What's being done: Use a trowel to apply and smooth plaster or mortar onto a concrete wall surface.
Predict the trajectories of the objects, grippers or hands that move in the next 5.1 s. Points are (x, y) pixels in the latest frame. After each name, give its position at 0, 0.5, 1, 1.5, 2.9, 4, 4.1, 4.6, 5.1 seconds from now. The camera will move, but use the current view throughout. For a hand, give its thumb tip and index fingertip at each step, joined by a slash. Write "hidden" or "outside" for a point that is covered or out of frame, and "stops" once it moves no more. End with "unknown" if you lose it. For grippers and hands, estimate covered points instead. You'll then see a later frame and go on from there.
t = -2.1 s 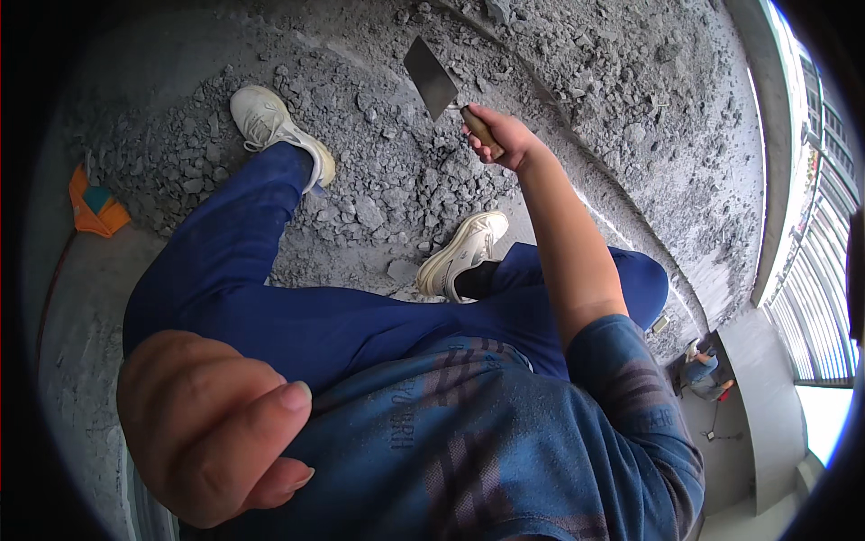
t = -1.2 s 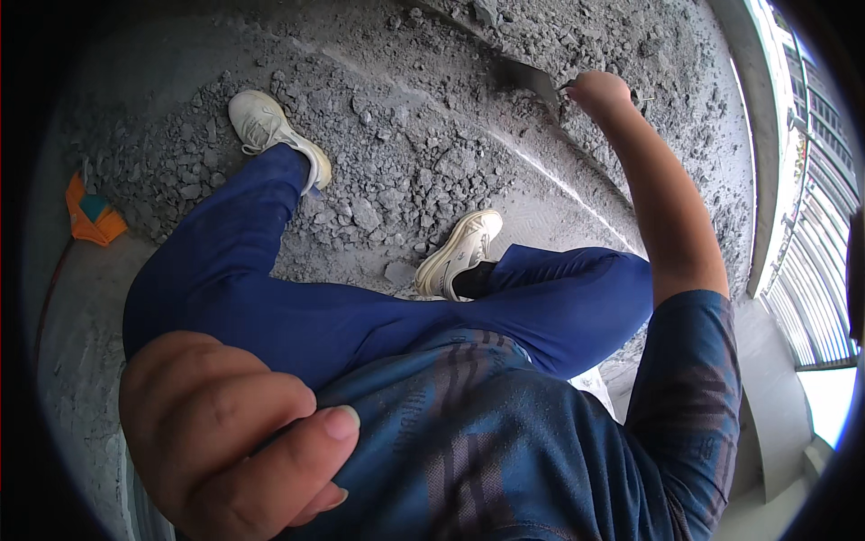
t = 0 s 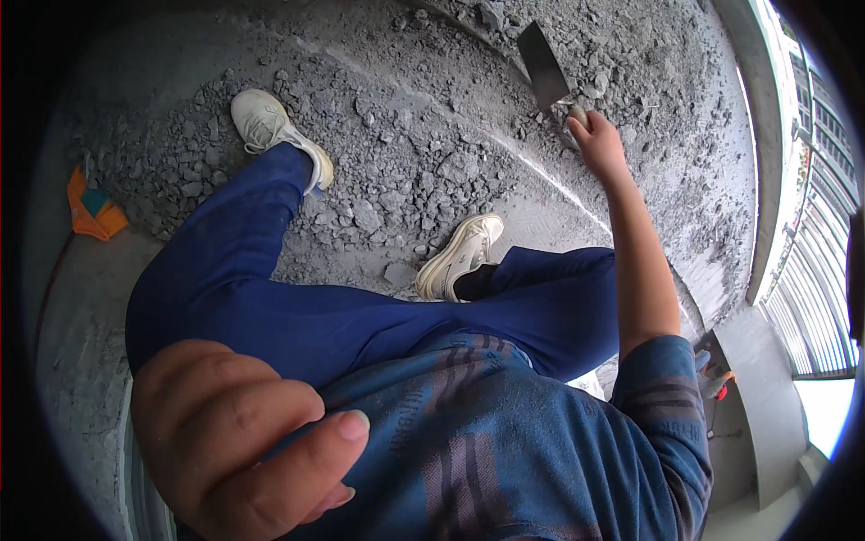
steel trowel with wooden handle: (550, 81) (452, 59) (470, 81) (496, 123) (533, 148) (524, 157) (526, 160) (587, 199) (561, 176)
left hand: (357, 506)/(336, 425) (337, 486)/(322, 395) (458, 415)/(500, 255) (474, 142)/(521, 125) (366, 208)/(381, 191) (377, 197)/(404, 187) (388, 191)/(417, 181) (365, 183)/(397, 169) (404, 188)/(427, 179)
right hand: (568, 121)/(580, 126) (472, 84)/(480, 99) (481, 109)/(481, 129) (482, 148)/(463, 159) (511, 149)/(486, 146) (512, 166)/(501, 177) (517, 176)/(506, 185) (562, 196)/(553, 200) (544, 192)/(534, 200)

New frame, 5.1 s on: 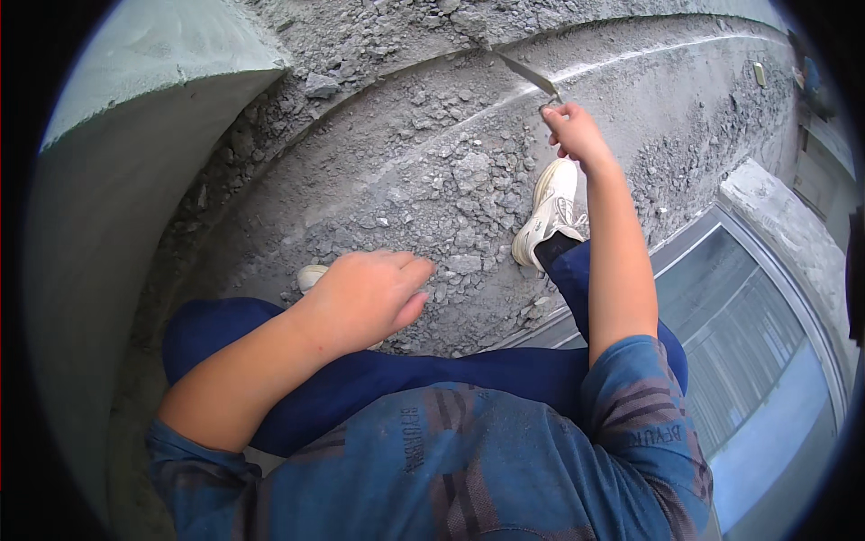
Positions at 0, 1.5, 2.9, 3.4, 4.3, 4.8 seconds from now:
steel trowel with wooden handle: (538, 81) (487, 76) outside (504, 69) (465, 90) (458, 86)
left hand: (418, 301)/(425, 274) (503, 354)/(490, 333) (495, 341)/(484, 322) (492, 348)/(481, 328) (512, 366)/(500, 340) (515, 371)/(503, 344)
right hand: (543, 111)/(548, 121) (512, 76)/(517, 65) (507, 9)/(521, 4) (540, 69)/(545, 60) (498, 92)/(508, 77) (486, 89)/(496, 74)

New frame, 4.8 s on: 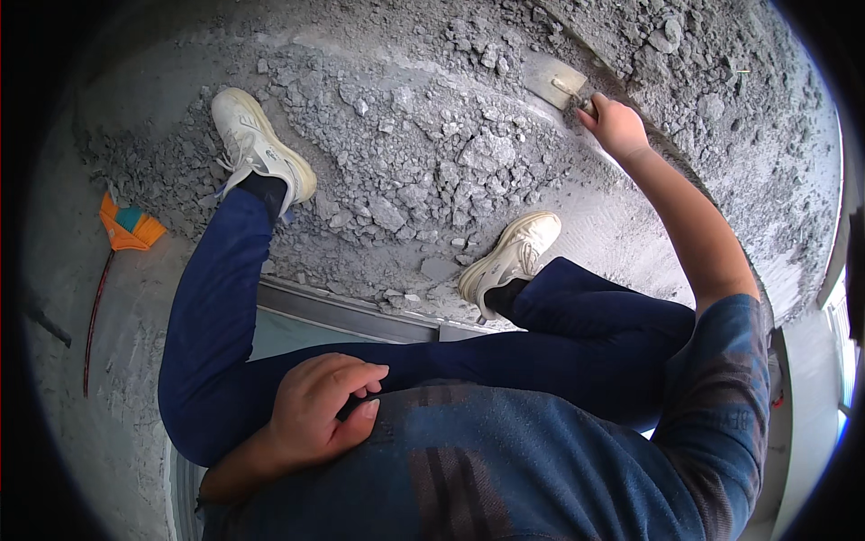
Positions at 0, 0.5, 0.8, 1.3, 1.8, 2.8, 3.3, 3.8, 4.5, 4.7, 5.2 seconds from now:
steel trowel with wooden handle: (560, 85) (557, 88) (556, 90) (533, 66) (507, 35) (505, 52) (538, 58) (648, 48) (511, 36) (544, 28) (448, 69)
right hand: (576, 114)/(597, 115) (575, 114)/(595, 117) (572, 117)/(592, 120) (547, 89)/(565, 91) (532, 66)/(547, 68) (535, 85)/(550, 83) (576, 87)/(593, 87) (653, 70)/(662, 87) (540, 65)/(560, 69) (580, 65)/(598, 75) (493, 85)/(516, 100)

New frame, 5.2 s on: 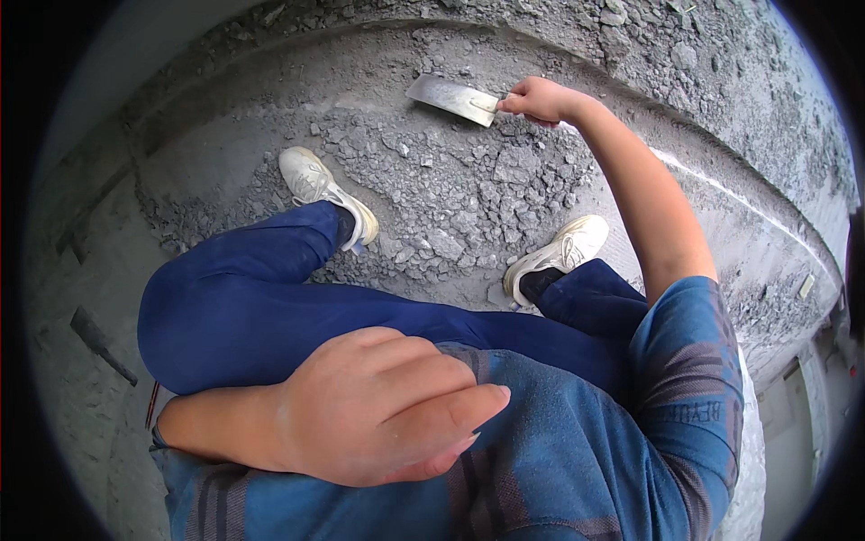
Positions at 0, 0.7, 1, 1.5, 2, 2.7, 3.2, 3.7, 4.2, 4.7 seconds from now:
steel trowel with wooden handle: (462, 101) (499, 70) (580, 28) (416, 89) (460, 65) (513, 30) (435, 67) (450, 56) outside (495, 80)
left hand: (459, 433)/(490, 395) (450, 435)/(476, 398) (451, 441)/(481, 408) (436, 442)/(466, 409) (436, 440)/(463, 406) (447, 445)/(484, 420) (440, 440)/(469, 405) (436, 443)/(463, 411) (446, 445)/(482, 416) (450, 438)/(485, 406)
right hand: (500, 104)/(525, 113) (534, 73)/(557, 77) (608, 37)/(625, 58) (443, 95)/(469, 96) (492, 70)/(519, 73) (552, 57)/(572, 73) (459, 87)/(478, 83) (483, 76)/(504, 74) (589, 28)/(598, 51) (520, 96)/(546, 100)

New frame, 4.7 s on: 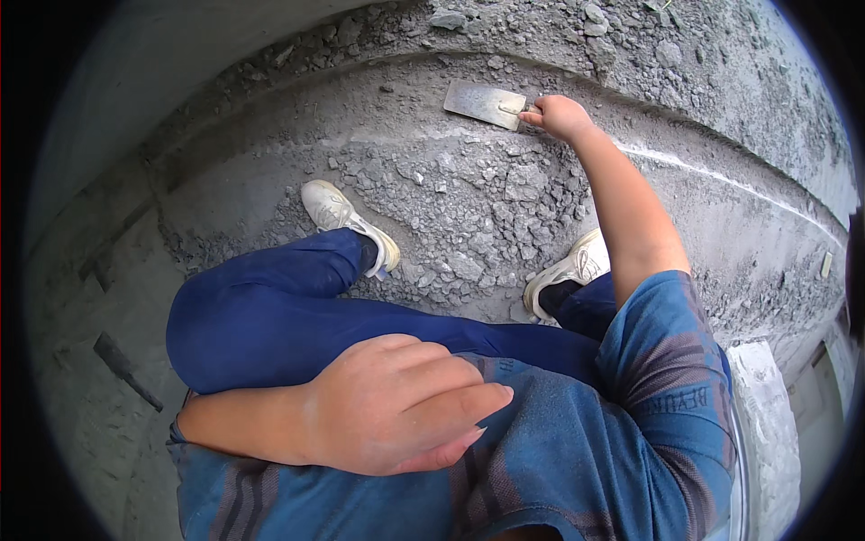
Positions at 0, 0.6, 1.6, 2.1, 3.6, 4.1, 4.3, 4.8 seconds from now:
steel trowel with wooden handle: (493, 105) (488, 89) (546, 108) (546, 95) (458, 101) (465, 86) (463, 89) (499, 93)
left hand: (472, 431)/(501, 395) (478, 429)/(502, 391) (476, 427)/(500, 392) (496, 418)/(519, 380) (454, 411)/(469, 375) unknown
right hand: (518, 117)/(544, 118) (516, 94)/(541, 91) (571, 120)/(592, 118) (575, 107)/(599, 109) (489, 101)/(506, 90) (498, 94)/(517, 87) (495, 94)/(513, 88) (611, 14)/(631, 30)

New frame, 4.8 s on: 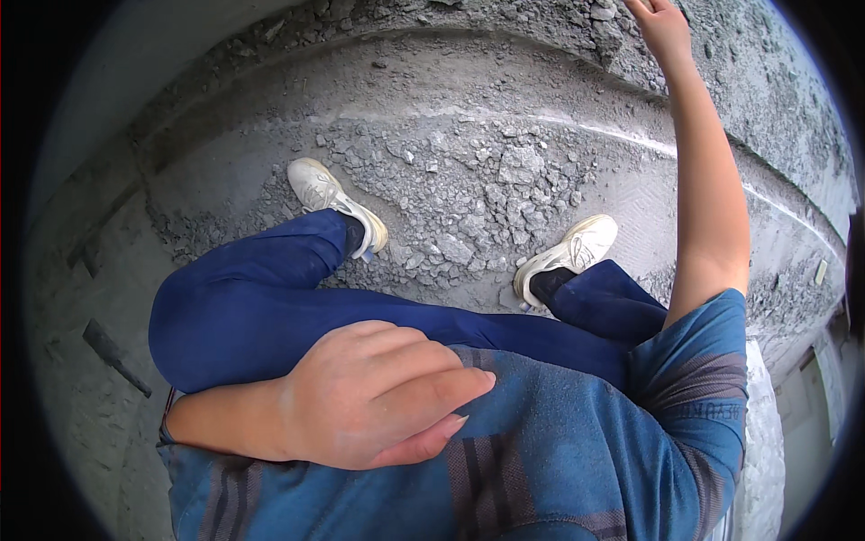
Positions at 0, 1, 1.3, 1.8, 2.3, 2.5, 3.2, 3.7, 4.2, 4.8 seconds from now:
steel trowel with wooden handle: (496, 71) (564, 89) (514, 92) (438, 86) (366, 95) (337, 87) (425, 74) (427, 74) (678, 70) (602, 77)
left hand: (455, 418)/(479, 378) (467, 388)/(473, 341) (456, 375)/(467, 328) (398, 369)/(412, 322) (360, 390)/(372, 345) (380, 419)/(393, 378) (351, 407)/(392, 384) (288, 356)/(329, 340) (268, 353)/(299, 338) (271, 341)/(302, 324)
right hand: outside/(639, 15) (593, 101)/(609, 96) (543, 101)/(557, 95) (470, 94)/(482, 91) (392, 104)/(403, 101) (373, 98)/(391, 92) (436, 103)/(444, 112) (450, 91)/(452, 106) (685, 87)/(681, 104) (638, 83)/(650, 98)

